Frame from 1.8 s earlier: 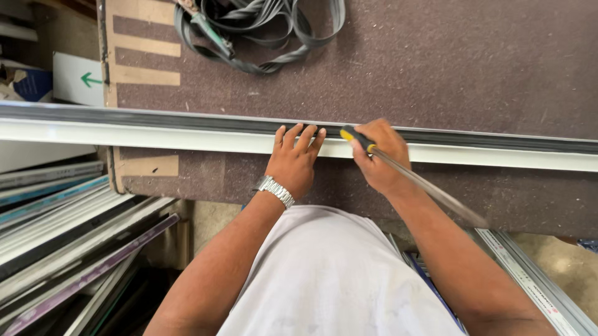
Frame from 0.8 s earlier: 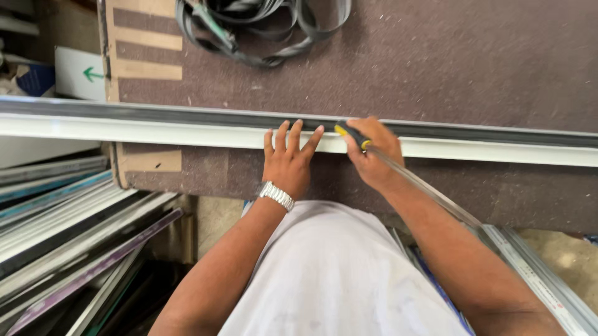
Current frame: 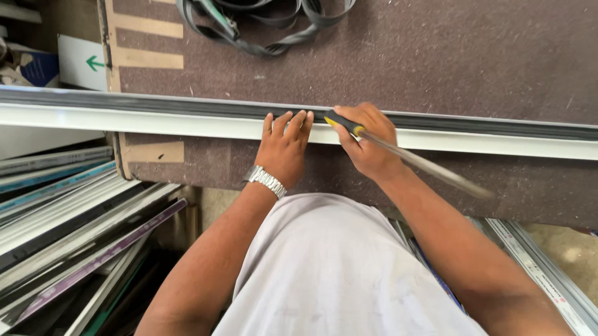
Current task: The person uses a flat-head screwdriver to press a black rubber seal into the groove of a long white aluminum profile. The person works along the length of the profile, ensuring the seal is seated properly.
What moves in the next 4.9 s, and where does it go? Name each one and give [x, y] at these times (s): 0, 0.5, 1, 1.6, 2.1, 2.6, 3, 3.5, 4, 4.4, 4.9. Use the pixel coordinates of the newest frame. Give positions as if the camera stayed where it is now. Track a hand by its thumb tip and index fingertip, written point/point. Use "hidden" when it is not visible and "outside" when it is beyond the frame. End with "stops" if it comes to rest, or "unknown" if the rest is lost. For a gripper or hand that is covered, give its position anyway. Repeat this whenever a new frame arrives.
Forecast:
long metal tool with yellow and black handle: [404, 155] [386, 174] [437, 166] [380, 229] [380, 199] [373, 200] [387, 196] [409, 192] [414, 217] [415, 211] [412, 211]
left hand: [297, 148]/[307, 117] [299, 147]/[305, 116] [312, 137]/[306, 119] [319, 125]/[321, 115] [318, 124]/[322, 114] [322, 123]/[326, 114] [322, 122]/[327, 114] [333, 133]/[330, 117] [344, 133]/[338, 120] [348, 131]/[340, 120] [343, 139]/[350, 132]
right hand: [334, 129]/[336, 114] [325, 132]/[324, 115] [357, 139]/[358, 124] [346, 171]/[356, 165] [350, 145]/[361, 142] [353, 149]/[361, 149] [361, 145]/[369, 145] [382, 153]/[380, 156] [397, 185]/[387, 184] [391, 181]/[383, 181] [385, 181]/[380, 181]

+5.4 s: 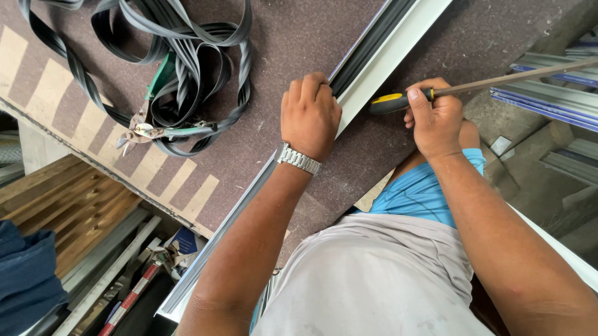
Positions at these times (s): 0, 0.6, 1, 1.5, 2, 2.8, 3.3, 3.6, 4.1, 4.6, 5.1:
long metal tool with yellow and black handle: [481, 85] [482, 87] [482, 87] [474, 85] [488, 88] [436, 81] [437, 84] [434, 91] [440, 82] [437, 88] [443, 96]
right hand: [411, 90]/[411, 92] [413, 90]/[412, 92] [412, 89]/[412, 91] [407, 89]/[409, 89] [426, 81]/[426, 84] [357, 83]/[371, 76] [353, 86]/[365, 80] [355, 80]/[366, 75] stops

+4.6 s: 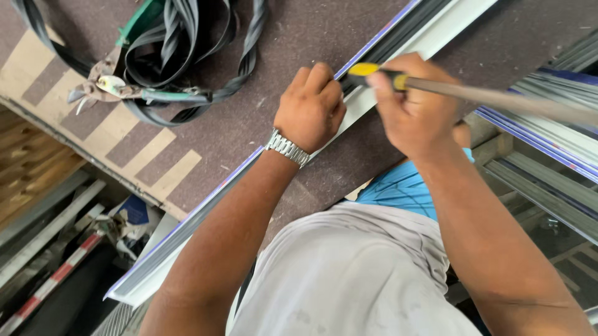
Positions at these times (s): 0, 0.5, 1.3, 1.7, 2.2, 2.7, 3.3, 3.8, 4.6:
long metal tool with yellow and black handle: [472, 94] [475, 104] [515, 60] [521, 97] [508, 76] [496, 76] [508, 70] [506, 93] [466, 109]
left hand: [341, 92]/[338, 88] [338, 92]/[338, 89] [350, 78]/[339, 55] [355, 68]/[351, 51] [356, 69]/[355, 49] [366, 74]/[354, 61] [367, 73]/[354, 56] [324, 107]/[325, 85] [319, 107]/[321, 86]
right hand: [380, 68]/[389, 64] [375, 68]/[389, 65] [443, 48]/[446, 53] [462, 76]/[456, 83] [438, 90]/[439, 94] [463, 78]/[456, 85] [447, 87]/[443, 91] [415, 89]/[428, 78] [371, 84]/[384, 70]

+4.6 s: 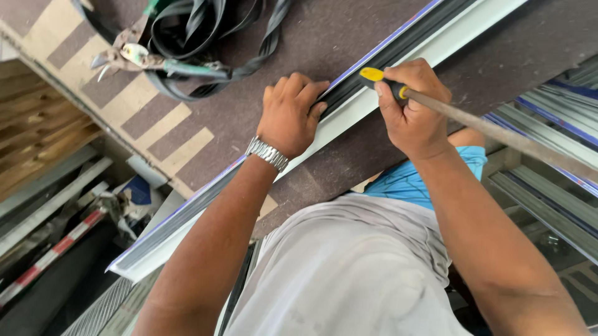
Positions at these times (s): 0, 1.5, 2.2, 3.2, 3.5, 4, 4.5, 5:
long metal tool with yellow and black handle: [472, 121] [444, 157] [423, 139] [421, 151] [405, 145] [395, 169] [377, 176] [361, 178]
left hand: [325, 110]/[328, 90] [322, 114]/[326, 94] [321, 115]/[325, 95] [248, 175]/[226, 173] [279, 155]/[257, 151] [281, 153]/[264, 151] [279, 151]/[262, 151] [277, 150]/[261, 153]
right hand: [379, 90]/[394, 78] [355, 108]/[364, 96] [346, 113]/[353, 104] [330, 132]/[333, 121] [317, 143]/[327, 131] [315, 157]/[319, 146] [303, 164]/[309, 150] [297, 168]/[302, 155]

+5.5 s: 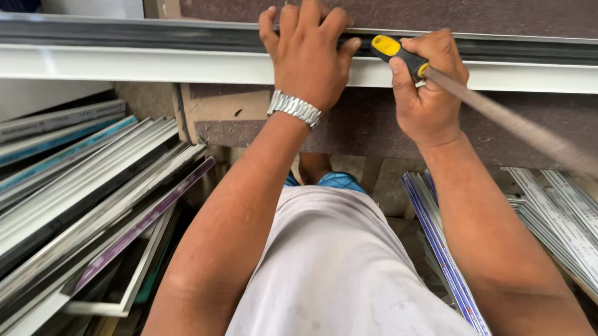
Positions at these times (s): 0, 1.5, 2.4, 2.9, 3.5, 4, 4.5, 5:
long metal tool with yellow and black handle: [486, 107] [477, 99] [437, 104] [447, 83] [451, 115] [419, 92] [385, 90] [385, 82]
right hand: [396, 67]/[410, 60] [387, 68]/[402, 52] [358, 63]/[372, 44] [342, 58]/[356, 44] [323, 59]/[333, 47] [312, 54]/[326, 37] [300, 54]/[316, 34] [274, 42]/[287, 23]

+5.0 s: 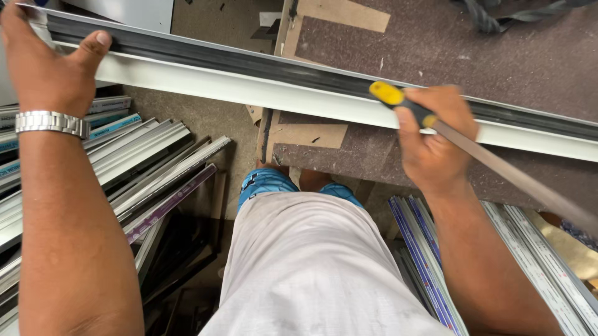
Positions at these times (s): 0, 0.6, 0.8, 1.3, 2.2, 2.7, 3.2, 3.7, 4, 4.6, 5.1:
long metal tool with yellow and black handle: [481, 155] [456, 177] [451, 155] [440, 172] [442, 161] [432, 159] [426, 146] [435, 147] [418, 146] [438, 179] [458, 173]
left hand: [98, 49]/[30, 9] [116, 46]/[55, 5] [163, 64]/[104, 5] [262, 74]/[238, 49] [255, 82]/[239, 51] unknown
right hand: [392, 107]/[404, 95] [373, 113]/[382, 104] [371, 110]/[383, 102] [354, 103]/[363, 91] [364, 114]/[371, 102] [366, 129]/[369, 112] [372, 130]/[370, 107] [379, 123]/[378, 98] [371, 122]/[374, 97] [401, 131]/[414, 109] [415, 118]/[429, 100]

